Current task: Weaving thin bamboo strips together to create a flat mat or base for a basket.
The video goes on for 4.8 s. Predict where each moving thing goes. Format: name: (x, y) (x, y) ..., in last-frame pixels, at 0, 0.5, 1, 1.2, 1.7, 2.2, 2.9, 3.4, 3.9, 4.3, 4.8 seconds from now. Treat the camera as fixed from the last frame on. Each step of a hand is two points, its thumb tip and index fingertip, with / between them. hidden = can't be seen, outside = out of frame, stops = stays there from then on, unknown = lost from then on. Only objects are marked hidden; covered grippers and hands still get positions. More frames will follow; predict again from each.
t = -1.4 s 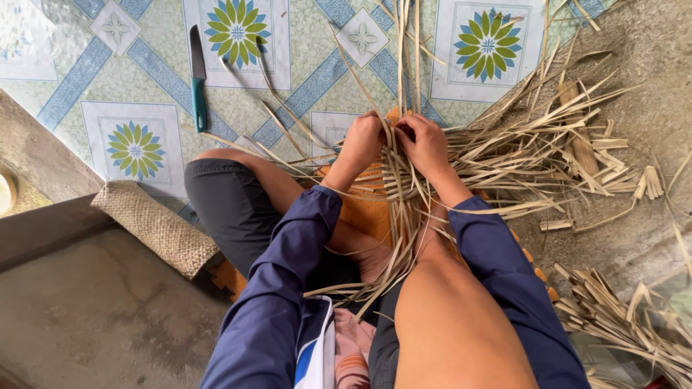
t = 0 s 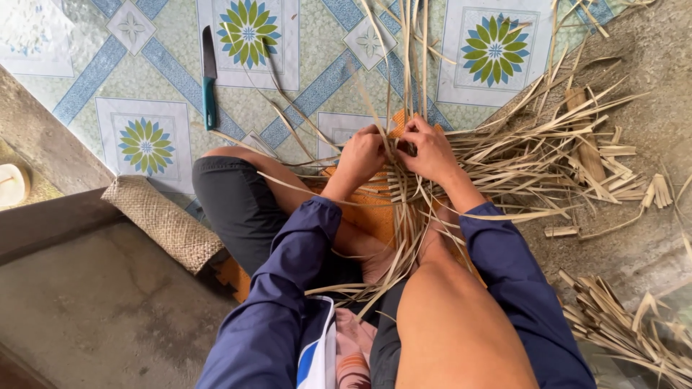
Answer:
left hand: (386, 152)/(382, 152) (389, 166)/(388, 142) (390, 142)/(390, 139) (386, 134)/(388, 128) (387, 130)/(389, 127) (385, 140)/(386, 136) (373, 164)/(391, 164) (407, 132)/(396, 79) unknown
right hand: (396, 153)/(401, 146) (402, 155)/(400, 144) (400, 151)/(400, 146) (400, 147)/(399, 147) (400, 143)/(398, 144) (396, 142)/(398, 137) (395, 143)/(398, 139) (392, 145)/(402, 129) (395, 166)/(402, 152) (426, 183)/(422, 181) (436, 131)/(422, 128)

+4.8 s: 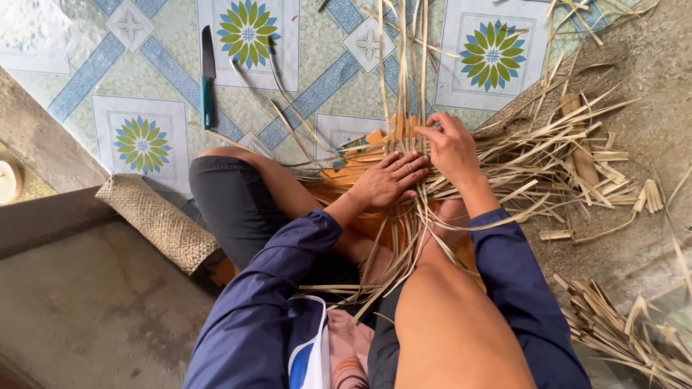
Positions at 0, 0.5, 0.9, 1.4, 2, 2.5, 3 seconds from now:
left hand: (417, 195)/(426, 168) (423, 207)/(431, 179) (365, 171)/(369, 163) (370, 217)/(376, 183) (371, 195)/(371, 161) (370, 198)/(371, 158) (371, 192)/(368, 153)
right hand: (433, 132)/(419, 128) (424, 130)/(418, 126) (403, 172)/(393, 182) (405, 182)/(392, 183) stops

